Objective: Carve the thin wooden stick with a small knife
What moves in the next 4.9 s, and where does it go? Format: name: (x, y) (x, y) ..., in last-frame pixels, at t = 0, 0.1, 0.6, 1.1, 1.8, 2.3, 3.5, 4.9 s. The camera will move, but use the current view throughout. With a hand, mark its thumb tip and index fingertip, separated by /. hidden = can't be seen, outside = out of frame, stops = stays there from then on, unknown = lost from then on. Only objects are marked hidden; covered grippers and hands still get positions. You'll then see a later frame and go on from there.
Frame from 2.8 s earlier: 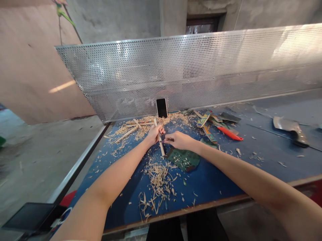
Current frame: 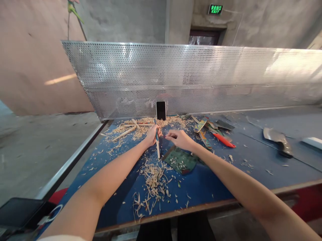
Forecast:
small carving knife: (169, 137) (168, 137) (165, 142) (165, 142) (166, 144) (163, 141) (165, 149) (163, 147)
right hand: (166, 140)/(168, 142) (165, 139)/(167, 141) (162, 144)/(165, 147) (163, 142)/(165, 145) (163, 147)/(164, 149) (163, 142)/(163, 144) (164, 151)/(166, 154) (162, 147)/(164, 149)

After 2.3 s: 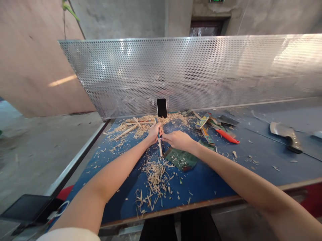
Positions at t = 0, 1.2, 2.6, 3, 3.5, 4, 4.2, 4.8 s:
small carving knife: (164, 139) (166, 146) (164, 144) (164, 152) (165, 143) (165, 154) (166, 148) (164, 144)
left hand: (163, 123)/(159, 129) (160, 119)/(160, 127) (159, 119)/(159, 123) (158, 118)/(157, 123) (158, 118)/(157, 123) (157, 118)/(155, 124) (156, 118)/(155, 123) (159, 119)/(155, 123)
right hand: (164, 140)/(164, 141) (165, 148)/(167, 152) (163, 145)/(165, 147) (163, 152)/(166, 155) (163, 143)/(166, 146) (164, 151)/(169, 155) (164, 148)/(167, 152) (164, 144)/(164, 147)

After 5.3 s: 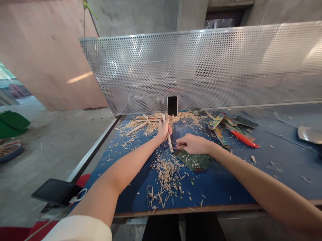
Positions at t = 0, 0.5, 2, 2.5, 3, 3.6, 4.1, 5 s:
small carving knife: (179, 146) (180, 139) (180, 138) (180, 138) (179, 139) (180, 133) (180, 140) (178, 141)
left hand: (171, 116)/(166, 120) (172, 117)/(165, 120) (169, 117)/(172, 121) (168, 117)/(171, 121) (168, 116)/(170, 121) (171, 119)/(169, 124) (172, 119)/(173, 123) (173, 116)/(174, 123)
right hand: (180, 148)/(183, 151) (178, 140)/(179, 142) (178, 140)/(178, 141) (179, 139)/(178, 140) (177, 140)/(177, 141) (178, 136)/(176, 135) (178, 142)/(176, 142) (177, 141)/(176, 143)

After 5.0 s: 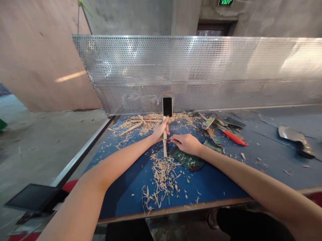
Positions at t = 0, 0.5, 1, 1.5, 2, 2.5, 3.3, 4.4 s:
small carving knife: (173, 140) (173, 141) (173, 142) (175, 148) (173, 143) (174, 151) (172, 140) (173, 142)
left hand: (168, 116)/(169, 123) (164, 115)/(165, 123) stops
right hand: (172, 141)/(171, 142) (171, 143)/(171, 145) (171, 143)/(172, 146) (173, 150)/(175, 153) (171, 144)/(174, 147) (172, 153)/(175, 157) (172, 142)/(171, 143) (171, 144)/(172, 145)

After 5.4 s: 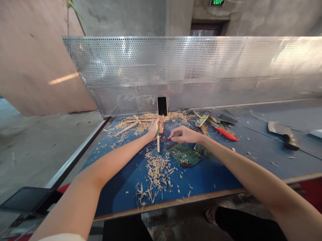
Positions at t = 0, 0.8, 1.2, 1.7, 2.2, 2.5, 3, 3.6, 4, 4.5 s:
left hand: (159, 117)/(160, 122) (163, 118)/(158, 121) (163, 123)/(158, 121) stops
right hand: (170, 141)/(170, 141) (165, 140)/(165, 141) (166, 145)/(166, 147) (170, 135)/(167, 135) (167, 143)/(163, 144) (166, 144)/(162, 144) (166, 144)/(162, 145) (166, 145)/(162, 145) (166, 143)/(162, 143) (166, 140)/(164, 141)

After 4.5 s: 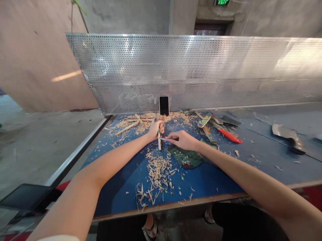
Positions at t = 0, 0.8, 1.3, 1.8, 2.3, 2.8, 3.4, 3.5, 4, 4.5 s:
small carving knife: (168, 139) (166, 140) (166, 141) (166, 141) (168, 139) (168, 138) (168, 138) (166, 138) (168, 141) (167, 147)
right hand: (167, 140)/(166, 141) (167, 142)/(165, 143) (167, 142)/(164, 142) (166, 142)/(164, 142) (166, 140)/(164, 137) (167, 140)/(164, 138) (167, 139)/(164, 139) (167, 139)/(164, 139) (167, 142)/(165, 143) (167, 148)/(165, 149)

